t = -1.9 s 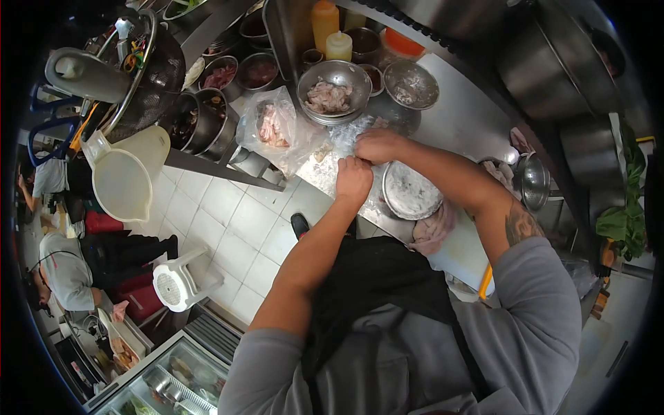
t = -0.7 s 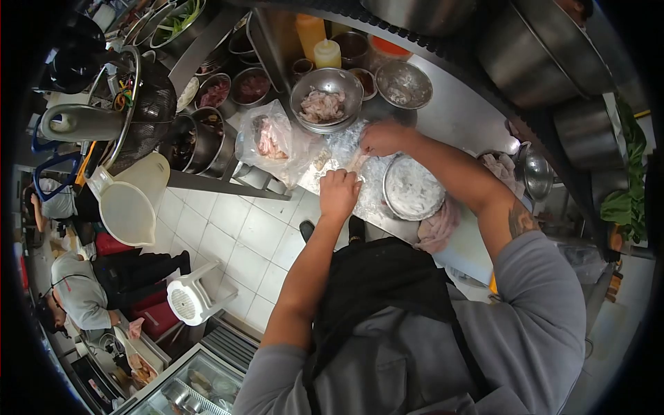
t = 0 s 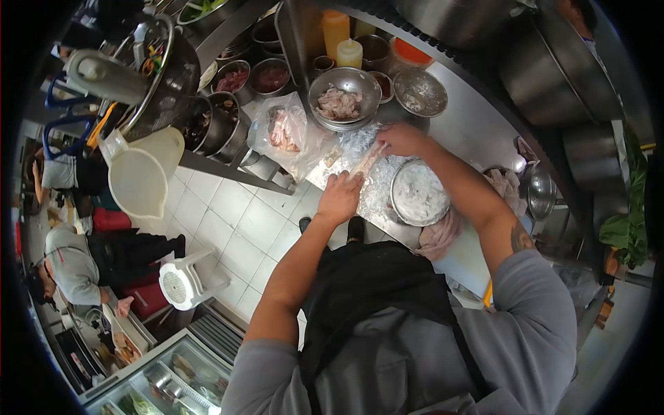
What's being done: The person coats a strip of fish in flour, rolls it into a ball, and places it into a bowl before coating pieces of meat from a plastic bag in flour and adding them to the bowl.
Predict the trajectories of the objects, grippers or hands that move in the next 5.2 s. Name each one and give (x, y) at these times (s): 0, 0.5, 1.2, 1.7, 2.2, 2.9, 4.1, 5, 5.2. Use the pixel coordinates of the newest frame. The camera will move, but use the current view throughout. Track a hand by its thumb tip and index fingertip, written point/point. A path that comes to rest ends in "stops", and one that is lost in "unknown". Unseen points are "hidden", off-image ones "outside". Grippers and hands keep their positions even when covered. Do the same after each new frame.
left hand: (355, 194)/(361, 178) (327, 196)/(324, 183) (331, 120)/(328, 117) (378, 165)/(375, 149) (362, 170)/(359, 163) (350, 171)/(354, 163) (355, 170)/(364, 158) (352, 190)/(362, 179) (354, 187)/(362, 178)
right hand: (384, 150)/(384, 144) (413, 143)/(412, 141) (415, 202)/(418, 190) (420, 197)/(420, 188) (406, 199)/(406, 186) (362, 178)/(368, 172) (365, 180)/(368, 170) (363, 196)/(370, 184) (363, 192)/(368, 180)

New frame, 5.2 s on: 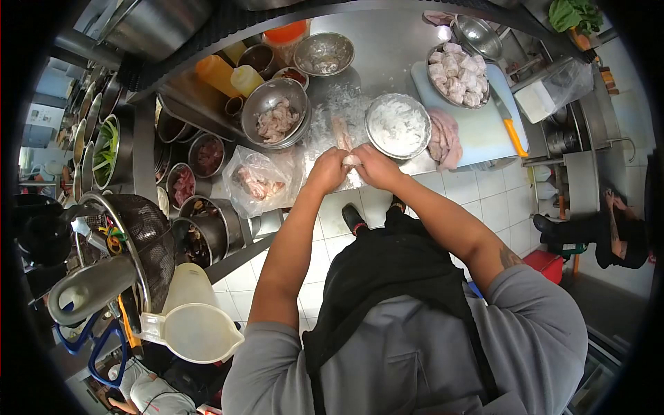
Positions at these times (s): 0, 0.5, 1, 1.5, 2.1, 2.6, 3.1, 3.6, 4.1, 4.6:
strip of raw fish: (347, 149) (346, 152) (347, 158) (351, 145) (333, 151) (333, 127) (353, 117) (370, 120) (388, 125) (389, 130)
left hand: (348, 168)/(347, 156) (347, 169)/(343, 153) (344, 167)/(346, 152) (347, 155)/(349, 135) (325, 155)/(334, 143) (327, 137)/(327, 110) (352, 121)/(348, 111) (372, 120)/(365, 110) (366, 134)/(349, 131) (374, 146)/(370, 151)
right hand: (358, 166)/(353, 154) (357, 162)/(353, 151) (355, 163)/(352, 150) (356, 151)/(356, 136) (348, 148)/(341, 146) (344, 117)/(337, 113) (361, 120)/(351, 110) (373, 122)/(366, 112) (394, 129)/(390, 124) (399, 140)/(385, 127)

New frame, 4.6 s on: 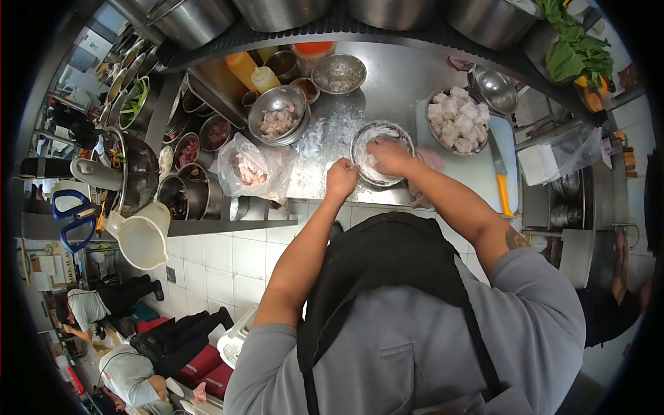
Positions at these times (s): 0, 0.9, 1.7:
strip of raw fish: (371, 156) (373, 135) (375, 132)
left hand: (355, 167)/(351, 170) (370, 139)/(368, 126) (371, 126)/(373, 121)
right hand: (379, 167)/(370, 152) (384, 148)/(377, 116) (384, 135)/(379, 124)

